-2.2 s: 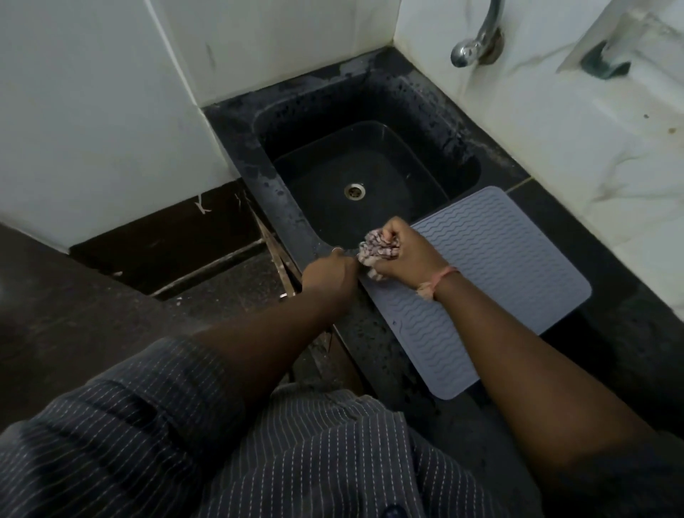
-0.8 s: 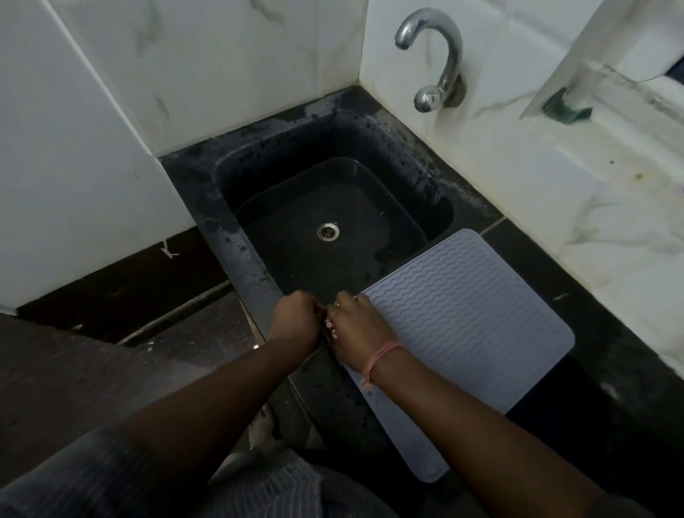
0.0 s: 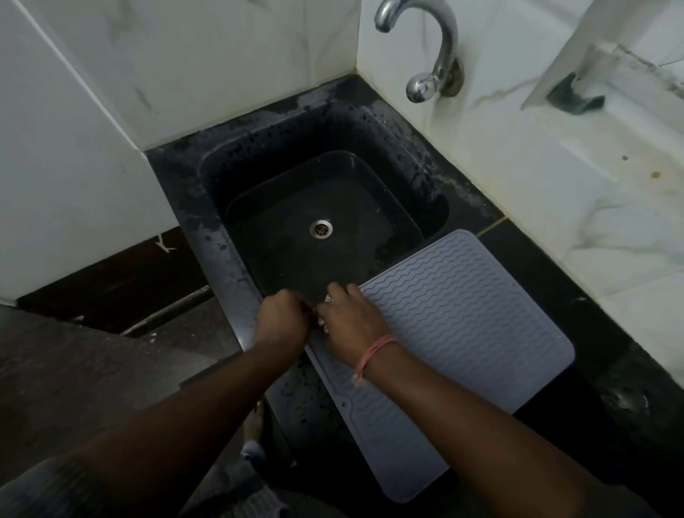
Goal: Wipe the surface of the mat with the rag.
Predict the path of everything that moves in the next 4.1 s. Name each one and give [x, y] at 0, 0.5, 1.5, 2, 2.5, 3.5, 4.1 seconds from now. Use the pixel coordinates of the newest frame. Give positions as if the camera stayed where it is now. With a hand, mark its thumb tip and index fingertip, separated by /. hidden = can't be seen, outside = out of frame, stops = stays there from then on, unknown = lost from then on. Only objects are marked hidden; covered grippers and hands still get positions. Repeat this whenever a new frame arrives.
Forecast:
pink checked rag: [326, 315] [397, 266] [403, 263] [475, 235] [510, 277] [368, 377] [454, 326]
left hand: [306, 310]/[309, 316] [309, 306]/[318, 315] [372, 297]/[373, 289] [365, 307]/[370, 292] [358, 302]/[361, 300] [351, 398]/[366, 303] [347, 408]/[367, 300]
right hand: [323, 320]/[318, 310] [398, 263]/[399, 261] [402, 262]/[401, 255] [471, 236]/[473, 242] [505, 289]/[514, 287] [366, 394]/[366, 356] [457, 331]/[453, 311]

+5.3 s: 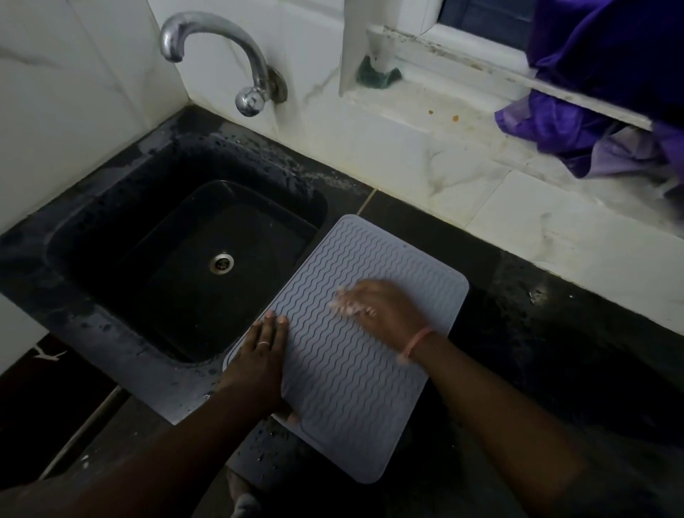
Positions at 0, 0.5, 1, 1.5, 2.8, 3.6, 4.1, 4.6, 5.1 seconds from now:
pink checked rag: [349, 305] [319, 296] [323, 274] [252, 340] [340, 344] [414, 293] [369, 371] [417, 262] [390, 316]
left hand: [295, 413]/[278, 310] [283, 377]/[266, 314] [263, 371]/[257, 339] [239, 355]/[243, 354] [329, 424]/[290, 341] [322, 427]/[288, 344] [354, 420]/[329, 333] [355, 422]/[328, 333] [372, 394]/[357, 312]
right hand: [351, 307]/[342, 294] [319, 306]/[310, 290] [330, 272]/[321, 263] [256, 352]/[238, 340] [345, 359]/[338, 331] [425, 301]/[415, 285] [382, 381]/[362, 359] [426, 274]/[422, 252] [401, 325]/[388, 307]

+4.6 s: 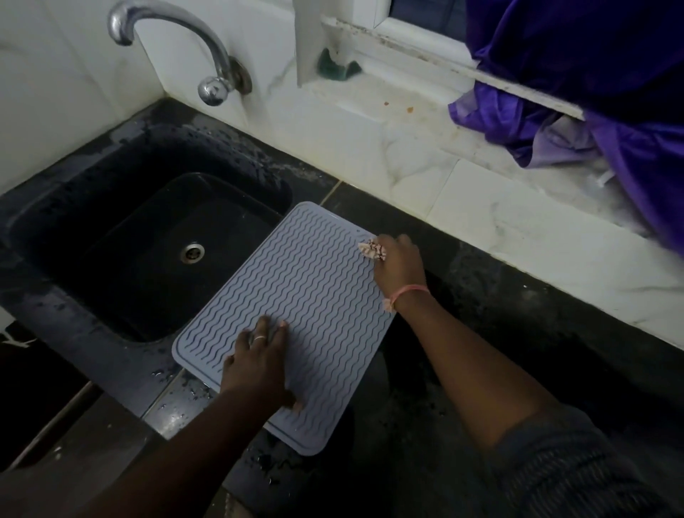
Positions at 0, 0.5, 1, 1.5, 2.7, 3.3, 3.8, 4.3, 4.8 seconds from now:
pink checked rag: [373, 250] [342, 301] [406, 240] [388, 272] [304, 209] [301, 208] [312, 209] [319, 220] [300, 208]
left hand: [299, 402]/[279, 316] [319, 376]/[309, 296] [344, 357]/[311, 294] [355, 362]/[321, 299] [310, 233]/[294, 212] [307, 231]/[295, 211] [302, 227]/[294, 211] [297, 229]/[292, 208] [307, 232]/[299, 221]
right hand: [381, 262]/[379, 240] [352, 310]/[341, 292] [405, 249]/[406, 236] [382, 272]/[394, 266] [306, 217]/[303, 210] [303, 209]/[302, 195] [314, 221]/[307, 193] [329, 228]/[322, 216] [308, 215]/[302, 207]

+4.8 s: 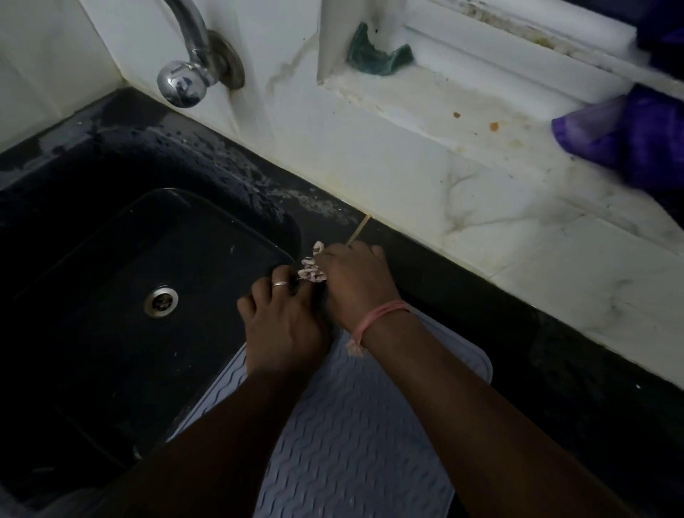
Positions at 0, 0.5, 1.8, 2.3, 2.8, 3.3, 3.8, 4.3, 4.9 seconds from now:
pink checked rag: [314, 265] [418, 334] [443, 362] [431, 360] [482, 377] [467, 428] outside outside outside
left hand: [324, 301]/[311, 279] [312, 298]/[307, 258] [362, 309]/[354, 276] [387, 327]/[391, 304] [400, 352]/[411, 311] [420, 499]/[442, 401] outside/[421, 459] outside/[394, 489] outside
right hand: [326, 277]/[316, 261] [437, 356]/[414, 328] [459, 380]/[449, 336] [451, 371]/[442, 334] [487, 394]/[487, 382] [471, 452]/[473, 432] outside outside outside

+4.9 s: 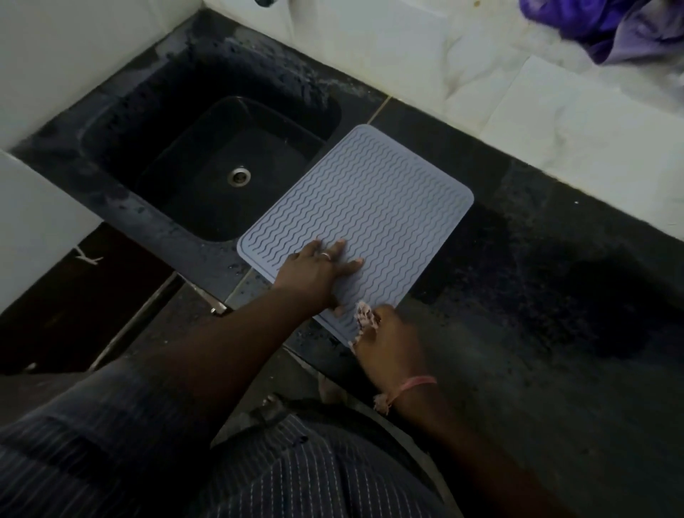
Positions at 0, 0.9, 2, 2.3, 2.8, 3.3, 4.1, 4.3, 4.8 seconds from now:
pink checked rag: [366, 318] [299, 303] [252, 262] [293, 300] [250, 251] [269, 225] [326, 157] [348, 135] [382, 142]
left hand: [341, 305]/[360, 253] [263, 271]/[265, 253] [245, 266]/[238, 245] [239, 267]/[237, 242] [235, 257]/[244, 258] [238, 258]/[242, 261] [278, 225]/[274, 207] [281, 223]/[272, 213] [285, 224]/[268, 209]
right hand: [359, 330]/[365, 322] [306, 306]/[300, 300] [264, 270]/[246, 252] [304, 303]/[295, 299] [264, 261]/[249, 249] [272, 225]/[261, 218] [332, 158]/[323, 154] [354, 139]/[349, 132] [384, 158]/[389, 142]

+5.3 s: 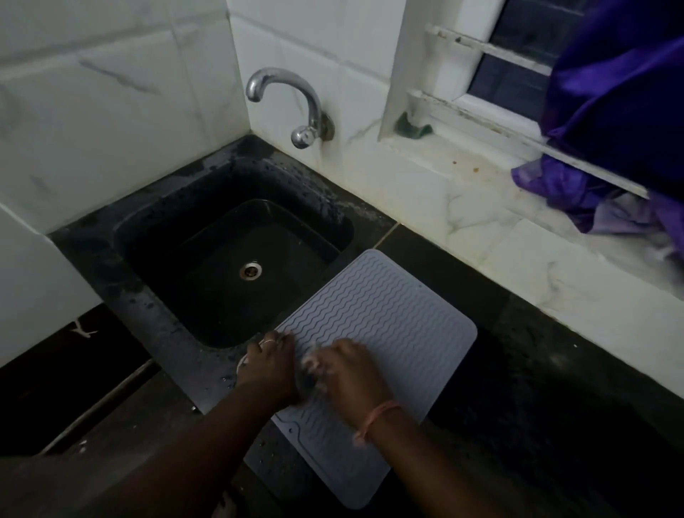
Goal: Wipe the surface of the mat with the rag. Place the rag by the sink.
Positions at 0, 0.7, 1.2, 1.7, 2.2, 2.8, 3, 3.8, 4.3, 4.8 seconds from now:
pink checked rag: [313, 367] [302, 316] [268, 316] [257, 310] [216, 221] [177, 190] [177, 180] [223, 135] [247, 122] [228, 116]
left hand: [300, 397]/[288, 332] [291, 276]/[313, 310] [262, 277]/[291, 297] [256, 273]/[283, 293] [208, 223]/[229, 231] [181, 169]/[184, 154] [176, 182]/[201, 158] [222, 129]/[230, 141] [241, 124]/[245, 124] [232, 128]/[241, 130]
right hand: [320, 372]/[313, 351] [304, 312]/[325, 310] [307, 336]/[320, 330] [242, 329]/[272, 291] [212, 263]/[284, 238] [179, 177]/[207, 183] [189, 184]/[219, 163] [224, 130]/[241, 137] [248, 135]/[270, 131] [236, 134]/[235, 135]

